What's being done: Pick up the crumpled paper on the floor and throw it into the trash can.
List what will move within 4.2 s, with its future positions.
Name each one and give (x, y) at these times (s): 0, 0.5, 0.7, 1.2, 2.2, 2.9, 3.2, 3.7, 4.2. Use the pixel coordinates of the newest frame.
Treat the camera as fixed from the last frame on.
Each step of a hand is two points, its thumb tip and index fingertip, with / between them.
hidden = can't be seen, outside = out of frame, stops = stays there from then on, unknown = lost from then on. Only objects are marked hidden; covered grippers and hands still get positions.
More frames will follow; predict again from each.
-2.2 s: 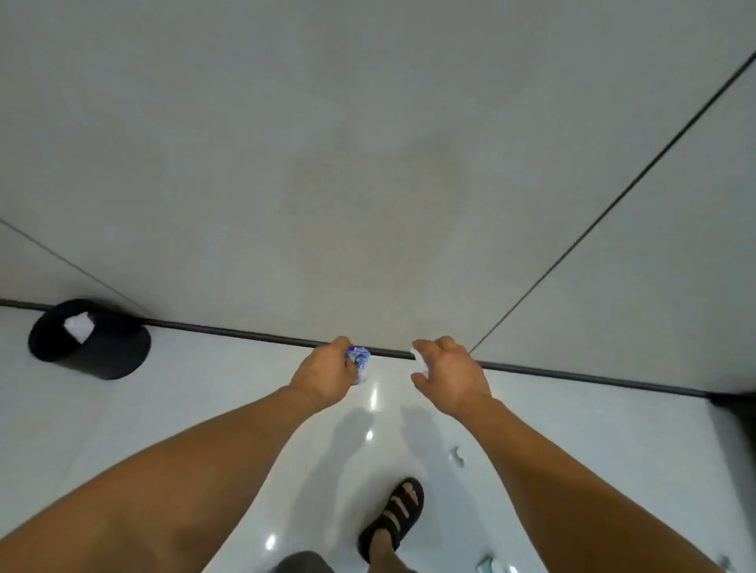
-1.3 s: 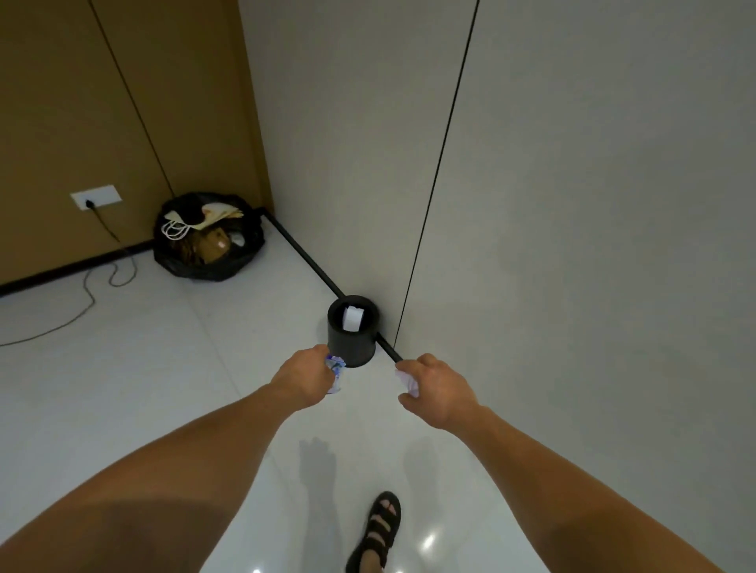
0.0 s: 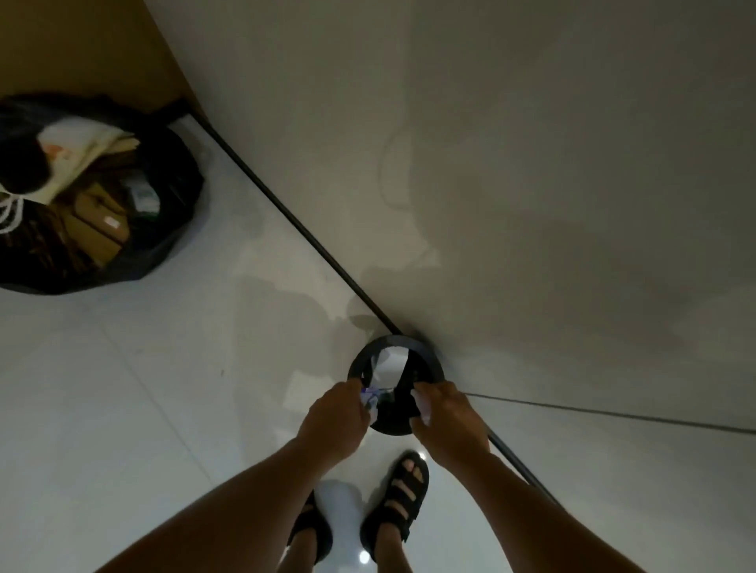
crumpled blue patterned paper: (371, 401) (377, 375) hidden hidden hidden hidden hidden hidden hidden
crumpled pale lilac paper: (421, 405) (401, 382) hidden hidden hidden hidden hidden hidden hidden
left hand: (367, 397)/(360, 396) (374, 387)/(364, 372) (370, 383)/(358, 366) (363, 414)/(358, 359) unknown
right hand: (412, 412)/(413, 389) (400, 395)/(408, 371) (406, 397)/(417, 371) (441, 459)/(479, 417) unknown

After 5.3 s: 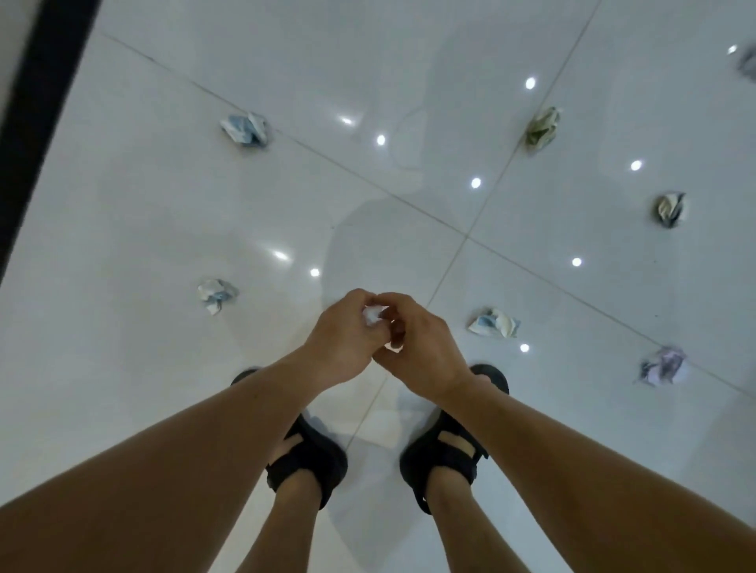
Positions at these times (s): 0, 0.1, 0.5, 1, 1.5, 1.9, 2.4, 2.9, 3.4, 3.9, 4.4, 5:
small white paper scrap: (374, 314) (351, 317) (308, 344) (73, 500) hidden hidden hidden hidden hidden hidden hidden hidden
crumpled white and blue paper cup: (393, 343) (393, 343) (384, 317) (284, 320) hidden hidden hidden hidden hidden hidden outside hidden
left hand: (388, 320)/(381, 301) (367, 322)/(356, 301) (320, 347)/(312, 326) (150, 331)/(145, 273) unknown
right hand: (369, 346)/(371, 303) (373, 347)/(385, 299) (378, 329)/(389, 304) (268, 345)/(273, 269) unknown

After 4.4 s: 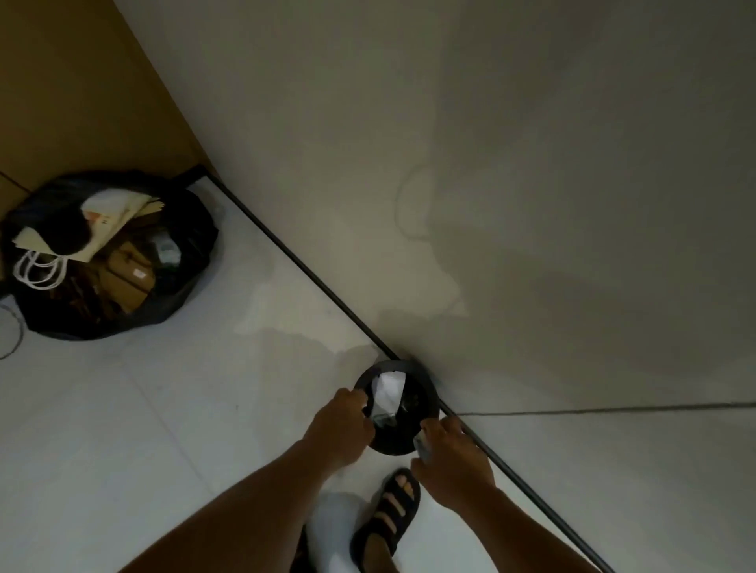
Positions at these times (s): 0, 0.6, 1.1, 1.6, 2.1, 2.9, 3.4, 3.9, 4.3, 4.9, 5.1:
left hand: (369, 414)/(365, 392) (375, 423)/(370, 393) (394, 409)/(398, 362) outside unknown
right hand: (411, 455)/(420, 423) (397, 424)/(414, 405) (432, 445)/(476, 428) outside unknown

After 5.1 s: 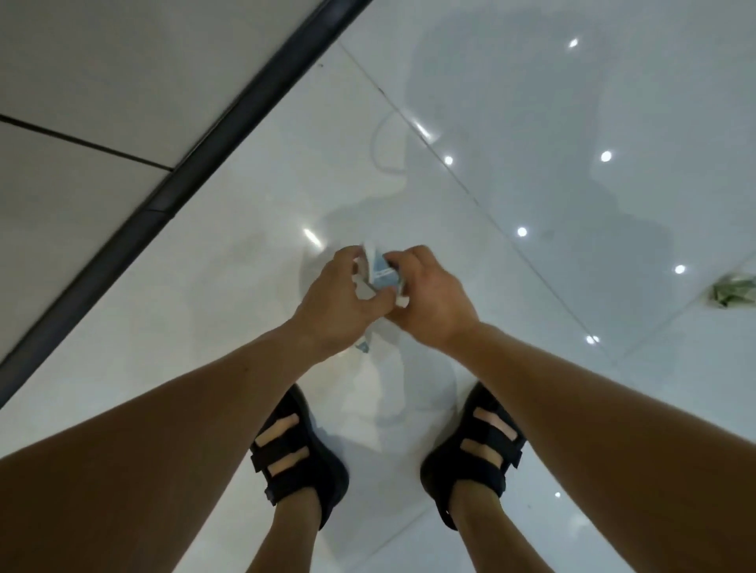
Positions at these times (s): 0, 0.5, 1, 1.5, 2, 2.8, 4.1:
crushed blue and white paper cup: (379, 272) (266, 298) (267, 313) hidden hidden hidden hidden
crumpled white and teal paper: (363, 344) (349, 333) (351, 336) hidden hidden hidden hidden
left hand: (396, 288)/(369, 252) (292, 317)/(259, 268) (290, 341)/(257, 263) unknown
right hand: (378, 302)/(383, 261) (344, 359)/(343, 296) (352, 354)/(348, 317) unknown

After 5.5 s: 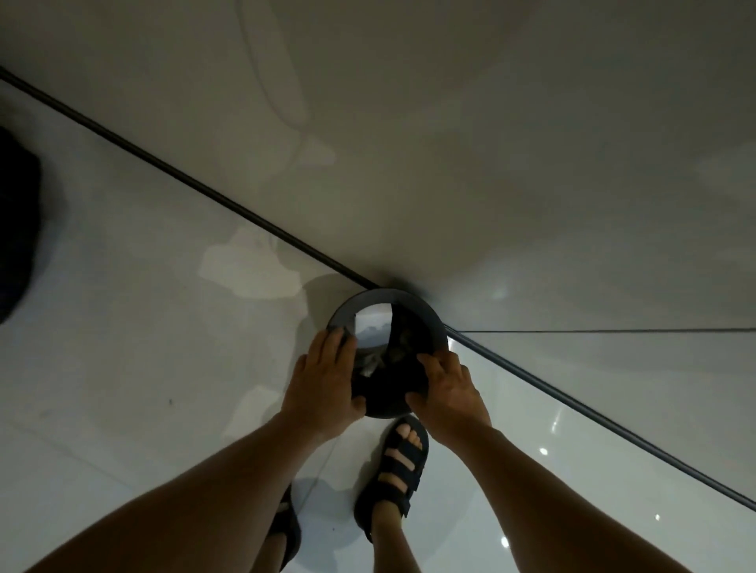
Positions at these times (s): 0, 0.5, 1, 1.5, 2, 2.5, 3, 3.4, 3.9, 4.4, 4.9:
left hand: (370, 392)/(354, 329) outside/(440, 404) unknown
right hand: (408, 388)/(419, 351) outside/(737, 513) unknown

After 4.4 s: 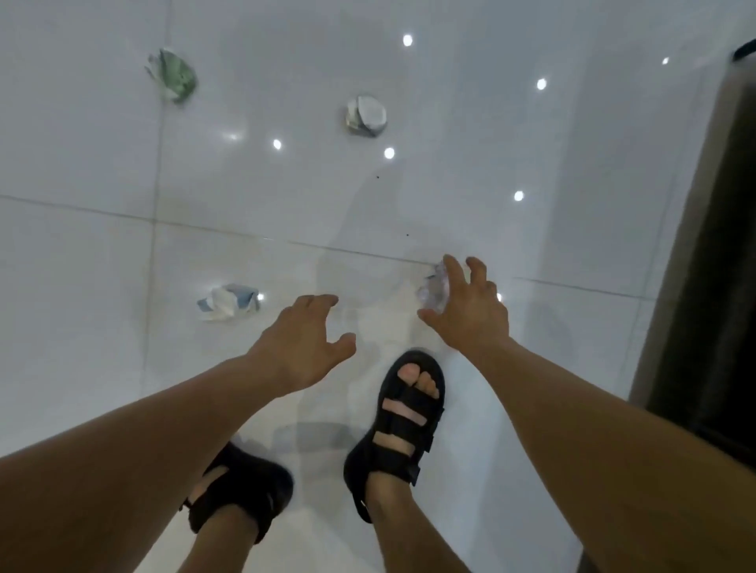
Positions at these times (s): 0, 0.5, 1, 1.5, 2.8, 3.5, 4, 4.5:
crumpled lilac paper ball: (433, 288) (376, 323) (212, 331) (126, 400) hidden hidden hidden hidden
left hand: (355, 330)/(334, 290) (362, 330)/(334, 299) (226, 331)/(223, 294) (134, 397)/(135, 381) unknown
right hand: (422, 309)/(446, 259) (369, 331)/(371, 286) (217, 357)/(205, 294) (235, 332)/(204, 287) unknown

